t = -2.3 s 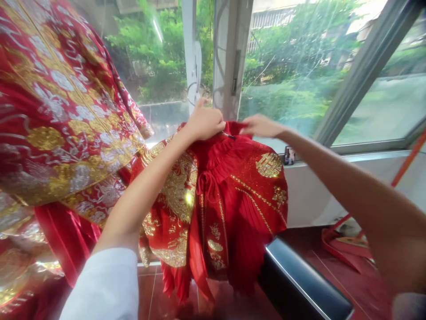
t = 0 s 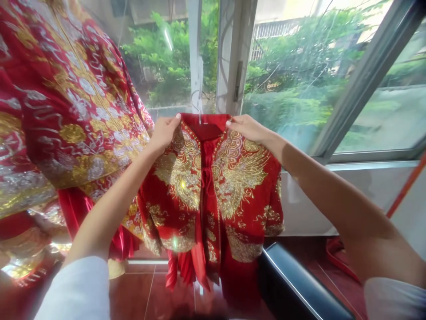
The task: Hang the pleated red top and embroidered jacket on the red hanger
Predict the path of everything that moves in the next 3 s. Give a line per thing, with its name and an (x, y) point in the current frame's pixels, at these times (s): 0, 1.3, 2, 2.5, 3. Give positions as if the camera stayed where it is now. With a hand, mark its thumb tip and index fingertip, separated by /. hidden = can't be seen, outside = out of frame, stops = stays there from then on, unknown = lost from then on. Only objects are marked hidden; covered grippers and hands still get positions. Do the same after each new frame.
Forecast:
red jacket with gold embroidery: (210, 187) (207, 192) (202, 191) (211, 181) (210, 176)
left hand: (181, 113)/(179, 130) (164, 222)/(170, 217) (207, 239)/(213, 239) (187, 235)/(189, 227) (204, 246)/(205, 236)
right hand: (220, 125)/(222, 133) (230, 202)/(230, 191) (216, 204)/(220, 183) (215, 212)/(223, 200) (202, 220)/(205, 206)

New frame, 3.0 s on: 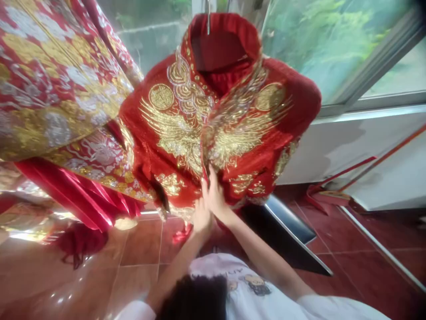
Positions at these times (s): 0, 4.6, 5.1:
right hand: (206, 183)/(208, 168) (218, 121)/(226, 119) (254, 230)/(271, 251)

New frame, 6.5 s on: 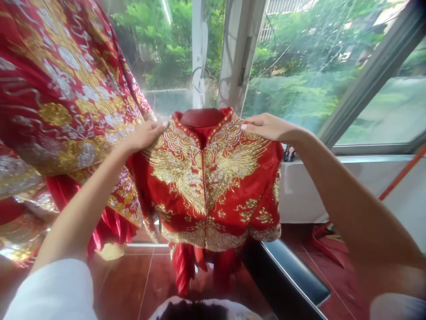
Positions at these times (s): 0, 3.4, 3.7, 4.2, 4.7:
red jacket with gold embroidery: (206, 178) (312, 242) (275, 273) (267, 261) (267, 261)
pleated red top: (203, 262) (200, 179) (202, 175) (203, 180) (202, 186)
left hand: (169, 123)/(154, 132) (143, 162)/(132, 148) (191, 172)/(191, 166) (191, 166)/(194, 173) (201, 177)/(202, 177)

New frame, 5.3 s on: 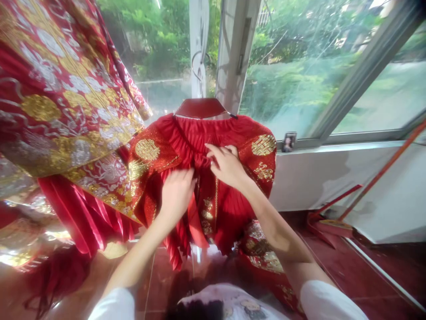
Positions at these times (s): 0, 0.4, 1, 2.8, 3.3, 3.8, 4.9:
pleated red top: (203, 182) (207, 179) (205, 179) (208, 190) (206, 226) (202, 222) (199, 194)
left hand: (193, 184)/(194, 178) (201, 185)/(205, 181) (197, 185)/(196, 186) (122, 130)/(120, 132) (153, 192)/(151, 190) unknown
right hand: (213, 162)/(204, 146) (243, 189)/(241, 201) (200, 184)/(197, 186) (277, 128)/(282, 131) (249, 188)/(254, 187) (250, 157)/(245, 152) (250, 143)/(243, 134)

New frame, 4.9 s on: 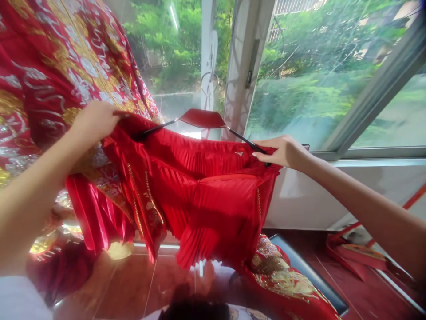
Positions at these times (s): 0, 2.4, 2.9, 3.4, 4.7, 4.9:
pleated red top: (203, 200) (218, 199) (208, 192) (203, 189) (212, 184) (216, 184)
right hand: (255, 154)/(249, 145) (261, 128)/(258, 115) (268, 139)/(266, 132) (209, 115)/(213, 120) unknown

